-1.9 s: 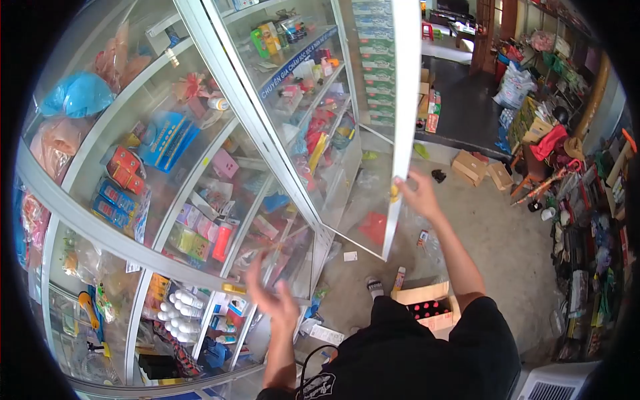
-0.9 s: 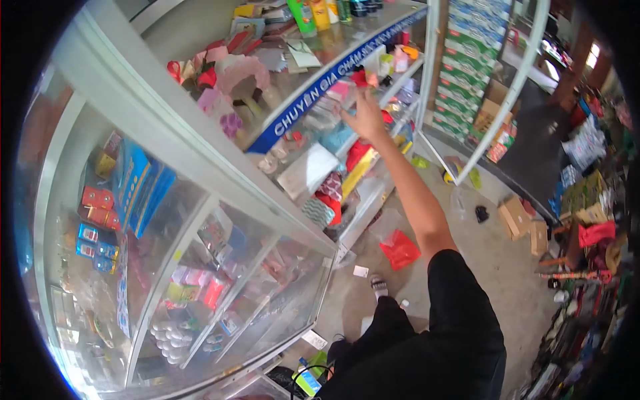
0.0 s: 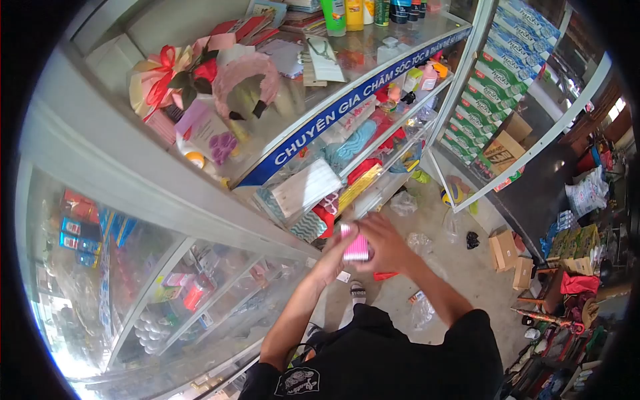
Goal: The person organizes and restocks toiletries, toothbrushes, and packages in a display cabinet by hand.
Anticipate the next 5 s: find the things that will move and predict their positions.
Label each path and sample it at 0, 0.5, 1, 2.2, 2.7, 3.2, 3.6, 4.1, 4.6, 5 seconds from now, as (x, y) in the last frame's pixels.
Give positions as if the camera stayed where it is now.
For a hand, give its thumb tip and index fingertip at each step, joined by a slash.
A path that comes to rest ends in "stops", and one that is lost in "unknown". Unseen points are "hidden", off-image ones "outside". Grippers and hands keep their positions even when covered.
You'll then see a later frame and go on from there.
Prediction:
glass cabinet door with metal frame: (175, 275) (152, 327) (157, 326) (191, 293) (191, 293) (191, 293) (191, 293) (191, 293) (191, 293) (208, 293)
pack of pink cotton swabs: (355, 243) (275, 358) outside (276, 354) (287, 343) (298, 331) (327, 310) (322, 338) (283, 394) outside
clear bag of white cotton swabs: (350, 120) (350, 120) (350, 120) (352, 110) (347, 116) (379, 133) (381, 285) (350, 341) outside outside
left hand: (350, 227)/(362, 229) (276, 368)/(278, 362) outside (285, 348)/(280, 345) (297, 337)/(294, 335) (310, 326)/(308, 323) (358, 326)/(333, 294) (341, 360)/(328, 336) outside outside
right hand: (355, 263)/(350, 222) (276, 354)/(272, 332) (251, 399)/(253, 384) (336, 139)/(343, 123) (352, 126)/(358, 119) (410, 144)/(412, 145) (404, 273)/(408, 269) (367, 337)/(366, 332) (320, 364)/(320, 342) (245, 395)/(255, 379)

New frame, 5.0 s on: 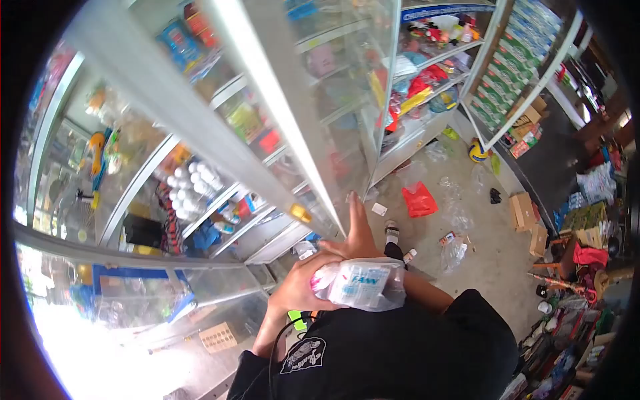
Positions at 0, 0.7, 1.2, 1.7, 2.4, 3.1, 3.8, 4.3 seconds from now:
glass cabinet door with metal frame: (230, 100) (230, 100) (263, 84) (436, 114) (480, 122) (349, 145) stops
glass cabinet door with metal frame: (320, 100) (409, 107) (470, 104) (450, 87) stops
pack of pink cotton swabs: (323, 282) (275, 253) (331, 253) (375, 266) (325, 264) (321, 273) (319, 270) (308, 272)
clear bag of white cotton swabs: (366, 284) (317, 262) (394, 258) (452, 306) (352, 288) (337, 271) (321, 253) (294, 260)
left hand: (339, 302)/(342, 259) (300, 283)/(271, 212) (346, 284)/(345, 227) (378, 298)/(399, 234) (344, 291)/(335, 235) (338, 292)/(327, 249) (337, 282)/(324, 240) (327, 285)/(312, 248)
right hand: (325, 239)/(354, 193) (391, 228)/(411, 213) (495, 174)/(498, 174) (459, 218)/(457, 203) (504, 181)/(508, 180) unknown

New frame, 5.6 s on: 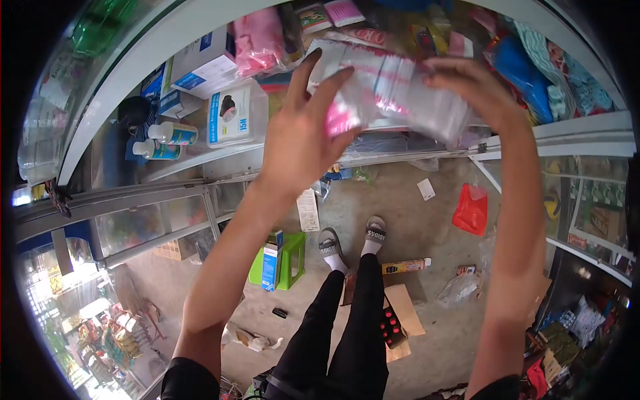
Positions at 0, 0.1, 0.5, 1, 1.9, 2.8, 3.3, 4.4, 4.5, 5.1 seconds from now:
pack of pink cotton swabs: (342, 112) (338, 94) (347, 83) (346, 86) hidden (272, 218) (289, 220) (316, 187) (313, 175) (340, 58)
clear bag of white cotton swabs: (415, 100) (397, 74) (367, 54) (320, 71) hidden (338, 6) (329, 5) outside stops
cotton swab pack with green label: (314, 18) (314, 18) hidden hidden (419, 79) (350, 46) (324, 37) stops
left hand: (346, 125)/(349, 71) (340, 107)/(342, 62) (344, 106)/(344, 57) (337, 109)/(338, 57) (339, 12)/(341, 3) (298, 215)/(281, 191) (313, 220)/(311, 217) (293, 167)/(323, 161) (291, 158)/(319, 149) (342, 63)/(332, 63)
right hand: (428, 82)/(425, 68) (418, 52)/(413, 38) (317, 12)/(322, 1) (316, 24)/(318, 14) (402, 79)/(413, 70) (331, 43)/(334, 29) (339, 44)/(340, 26) (315, 221)/(300, 148) (324, 208)/(310, 149) (357, 72)/(361, 64)

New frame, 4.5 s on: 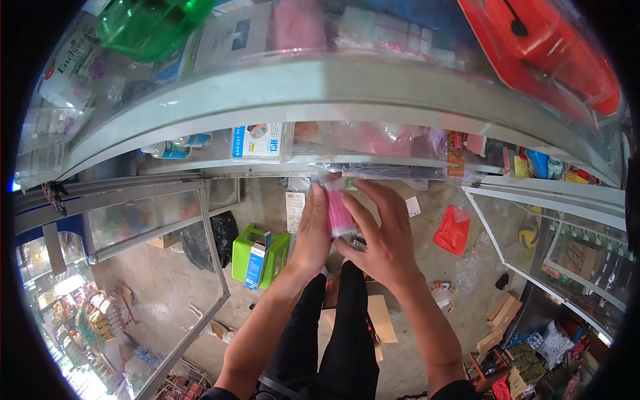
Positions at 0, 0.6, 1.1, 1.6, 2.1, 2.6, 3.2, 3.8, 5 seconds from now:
pack of pink cotton swabs: (341, 210) (390, 103) (394, 74) stops
pink package with white hang tab: (480, 120) (480, 120) (480, 120) (480, 120) (482, 119) (488, 163) (396, 153) (409, 137) (402, 140)
orange toothbrush pack: (456, 153) (456, 153) (456, 153) (456, 153) (456, 153) (456, 153) (456, 153) (466, 147) (474, 156)
left hand: (318, 187)/(341, 179) (383, 105)/(372, 101) (385, 115)/(356, 87) (378, 112)/(346, 85) (386, 154)/(367, 119) (464, 183)/(450, 164) (379, 175)/(375, 132) (373, 144)/(375, 127) (390, 142)/(382, 120)
right hand: (343, 237)/(346, 190) (395, 117)/(397, 106) (398, 82)/(404, 77) (396, 82)/(413, 71) (472, 130)/(492, 127) (500, 180)/(491, 163) (397, 201)/(388, 188) (455, 145)/(468, 137) (492, 167)/(496, 159)

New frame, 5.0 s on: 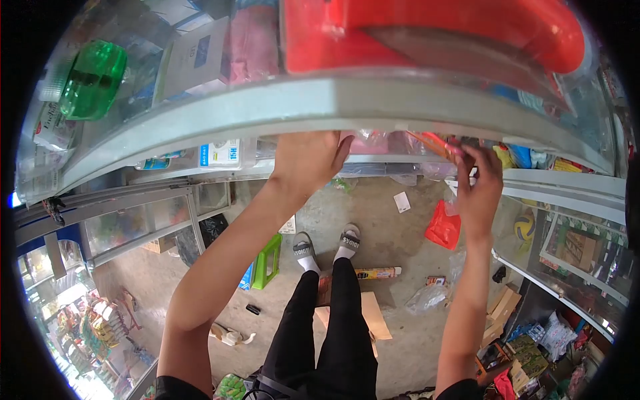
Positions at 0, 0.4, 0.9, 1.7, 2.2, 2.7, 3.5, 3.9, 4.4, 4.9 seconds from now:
pink package with white hang tab: (360, 137) (369, 120) (367, 134) (335, 110) (344, 112) (339, 116) stops
orange toothbrush pack: (440, 148) (421, 127) (431, 135) (409, 118) (409, 118) (410, 117) (334, 143) (332, 161) (333, 244) (336, 265)
left hand: (346, 141)/(337, 120) (366, 151)/(362, 117) (362, 155)/(360, 125) (362, 148)/(360, 118) (361, 152)/(366, 116) (377, 151)/(380, 117) (311, 185)/(298, 145) (234, 176)/(178, 150) (224, 161)/(171, 145) (224, 159)/(166, 146)
right hand: (462, 159)/(465, 150) (435, 91)/(440, 78) (423, 71)/(435, 58) (405, 50)/(425, 37) (412, 68)/(436, 54) (421, 134)/(437, 117) (341, 157)/(351, 119) (345, 182)/(362, 154) (337, 263)/(356, 241) (341, 281)/(356, 261)

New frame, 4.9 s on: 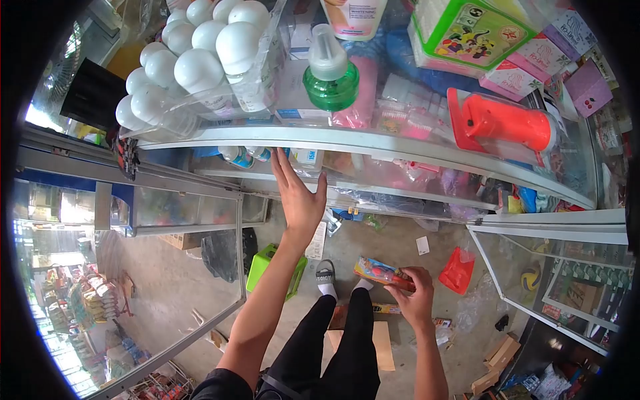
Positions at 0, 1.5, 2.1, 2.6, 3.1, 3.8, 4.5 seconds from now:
orange toothbrush pack: (385, 274) (361, 345) (363, 347) (333, 389) outside outside hidden
left hand: (322, 173)/(278, 147) (248, 169)/(233, 156) (250, 243)/(238, 230) outside/(313, 378) outside outside unknown
right hand: (388, 287)/(403, 271) (366, 361)/(382, 341) (366, 365)/(388, 346) outside/(364, 398) outside outside outside

